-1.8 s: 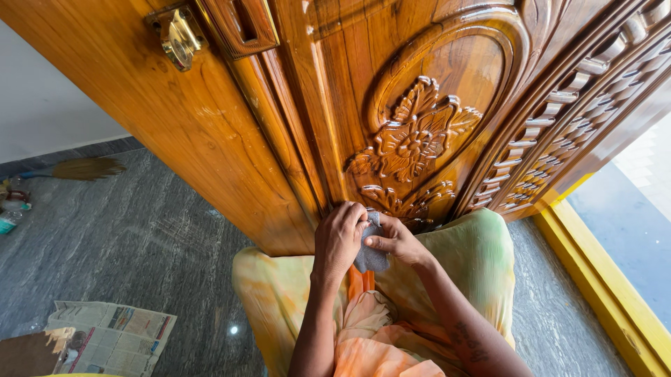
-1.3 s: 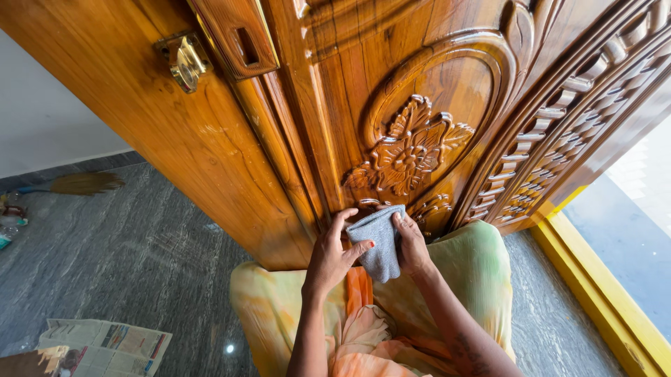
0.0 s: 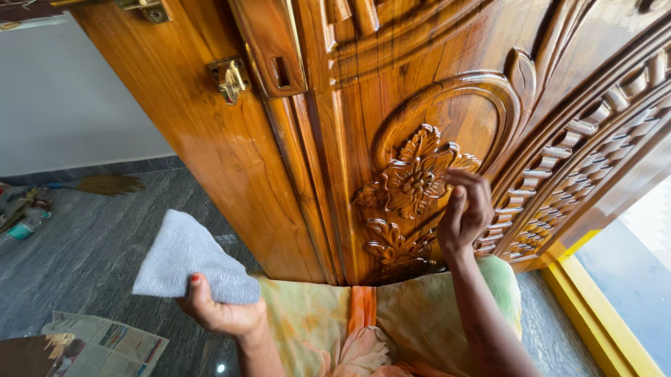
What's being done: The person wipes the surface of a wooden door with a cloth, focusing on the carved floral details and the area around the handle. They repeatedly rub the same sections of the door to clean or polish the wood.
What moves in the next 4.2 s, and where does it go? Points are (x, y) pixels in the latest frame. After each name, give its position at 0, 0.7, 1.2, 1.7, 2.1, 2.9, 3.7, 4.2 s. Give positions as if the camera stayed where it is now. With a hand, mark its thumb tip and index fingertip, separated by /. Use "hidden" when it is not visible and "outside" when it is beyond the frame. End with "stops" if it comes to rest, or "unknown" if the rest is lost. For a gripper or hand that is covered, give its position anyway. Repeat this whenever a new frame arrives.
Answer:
grey cloth: (189, 262) (352, 200) (418, 69) (410, 185) (477, 42) (434, 62) (402, 99) (491, 148)
carved wooden door: (394, 141) (392, 137) (409, 141) stops
left hand: (199, 277)/(188, 257) (386, 222)/(375, 187) (443, 102)/(467, 60) (439, 219)/(454, 189) (500, 90)/(542, 56) (464, 108)/(488, 61) (427, 128)/(437, 90) (501, 174)/(537, 146)
right hand: (459, 186)/(448, 177) (430, 167)/(444, 135) (496, 172)/(521, 148) (496, 179)/(513, 156) (502, 181)/(515, 159) (499, 182)/(510, 161) (500, 182)/(512, 160) (500, 183)/(517, 160)

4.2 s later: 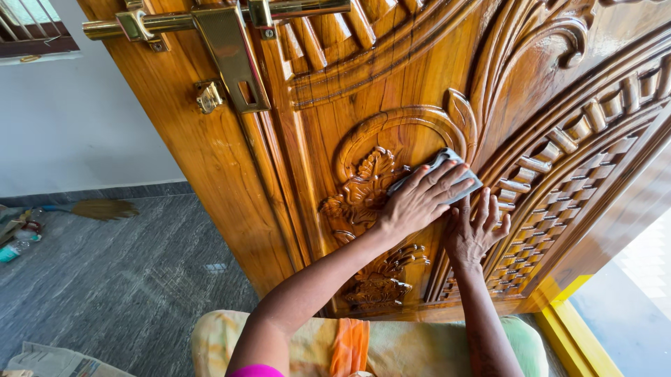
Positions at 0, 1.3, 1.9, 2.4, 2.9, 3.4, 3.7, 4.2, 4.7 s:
grey cloth: (440, 177) (435, 134) (402, 192) (413, 191) (365, 196) (442, 110) (422, 181) (373, 167) (346, 224)
carved wooden door: (358, 159) (358, 159) (358, 159) (355, 157) (356, 164) (350, 156) (349, 159) (338, 158) (338, 158)
left hand: (452, 201)/(473, 175) (449, 162)/(454, 130) (291, 186)/(263, 170) (201, 196)/(207, 191) (216, 236)/(217, 230) (218, 231)/(221, 225) (220, 229)/(223, 226) (319, 243)/(311, 225) (324, 249)/(323, 233)
right hand: (455, 210)/(467, 189) (455, 211)/(466, 191) (399, 205)/(412, 178) (389, 198)/(415, 173) (336, 222)/(339, 196) (412, 126)/(440, 92) (398, 195)/(420, 169) (352, 185)/(356, 160) (326, 242)/(322, 223)

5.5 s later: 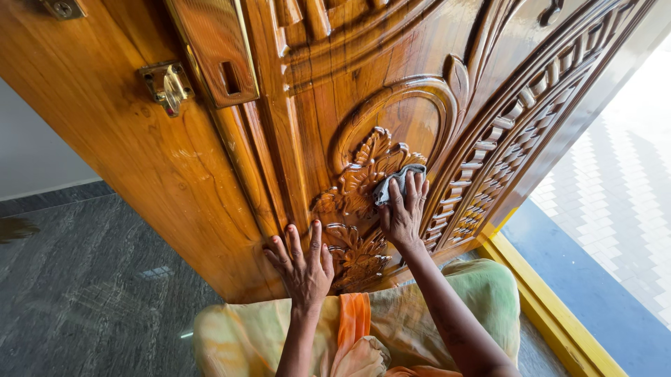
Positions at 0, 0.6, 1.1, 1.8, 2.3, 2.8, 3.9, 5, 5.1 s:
grey cloth: (399, 183) (413, 79) (453, 115) (427, 174) (409, 91) (357, 129) (349, 219) (355, 264) (352, 265)
left hand: (323, 245)/(318, 225) (324, 247)/(317, 227) (325, 248)/(316, 227) (327, 249)/(318, 228) (327, 248)/(318, 228) (328, 250)/(320, 229) (333, 254)/(315, 233) (360, 264)/(340, 244) (357, 260)/(336, 242)
right hand: (386, 202)/(394, 178) (394, 106)/(401, 65) (432, 134)/(453, 103) (414, 189)/(434, 162) (387, 116)/(403, 71) (331, 168)/(321, 130) (339, 248)/(333, 226) (362, 251)/(347, 246) (358, 254)/(345, 249)

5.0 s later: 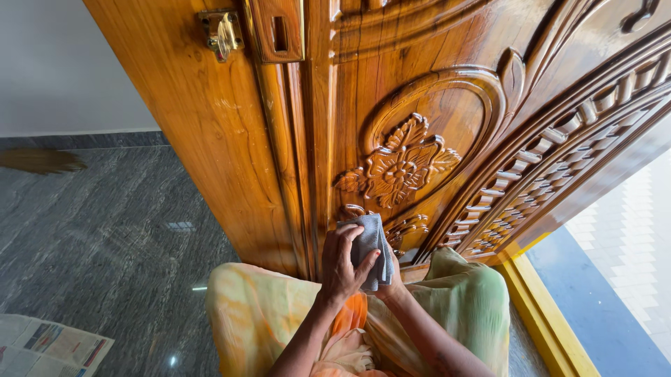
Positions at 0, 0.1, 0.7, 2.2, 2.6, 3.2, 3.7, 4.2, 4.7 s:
grey cloth: (370, 249) (366, 250) (363, 251) (361, 262) (300, 202) (439, 122) (419, 69) (527, 107) (405, 82)
carved wooden door: (386, 130) (386, 130) (386, 130) (386, 130) (400, 121) (408, 116) (409, 131) stops
left hand: (376, 249)/(359, 227) (373, 245)/(356, 224) (348, 236)/(343, 229) (363, 264)/(364, 251) (308, 214)/(298, 193) (455, 145)/(480, 106) (450, 113)/(463, 56) (528, 137)/(579, 95) (428, 121)/(439, 71)
right hand: (378, 239)/(365, 232) (374, 242)/(362, 234) (382, 234)/(358, 227) (371, 239)/(368, 235) (487, 155)/(504, 132) (479, 166)/(496, 141) (483, 167)/(495, 144) (491, 178)/(509, 157) (490, 178)/(504, 157)

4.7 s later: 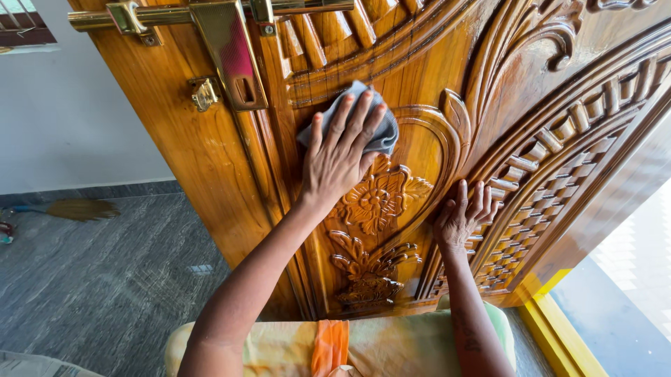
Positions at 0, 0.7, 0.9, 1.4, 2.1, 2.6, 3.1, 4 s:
grey cloth: (352, 123) (441, 108) (458, 132) (340, 181) (416, 168) (331, 191) (435, 105) (367, 146)
left hand: (379, 152)/(375, 113) (464, 135)/(473, 92) (474, 160)/(488, 119) (368, 202)/(359, 169) (438, 193)/(439, 152) (345, 202)/(340, 175) (459, 114)/(457, 71) (381, 158)/(377, 128)

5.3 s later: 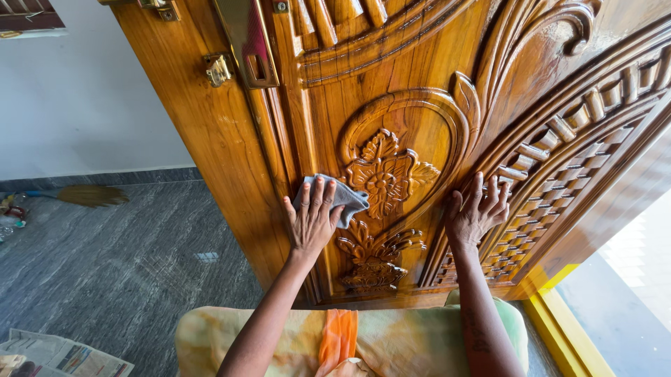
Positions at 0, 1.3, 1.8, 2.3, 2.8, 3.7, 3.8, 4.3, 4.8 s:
grey cloth: (331, 199) (429, 174) (363, 173) (398, 96) (449, 177) (400, 203) (400, 201) (403, 192) (343, 202)
carved wooden door: (361, 143) (361, 143) (361, 143) (361, 143) (361, 143) (361, 143) (358, 146) (366, 153) (371, 156)
left hand: (344, 209)/(332, 183) (436, 180)/(452, 157) (376, 189)/(369, 162) (413, 115)/(400, 79) (454, 189)/(472, 167) (208, 215)/(189, 204) (211, 219)/(220, 207) (225, 241)/(236, 229) (230, 254)/(250, 251)
right hand: (457, 191)/(480, 175) (456, 192)/(481, 177) (457, 193)/(480, 177) (456, 192)/(480, 176) (456, 194)/(479, 178) (401, 203)/(406, 192) (398, 204)/(395, 193) (376, 202)/(394, 179) (331, 215)/(327, 196)

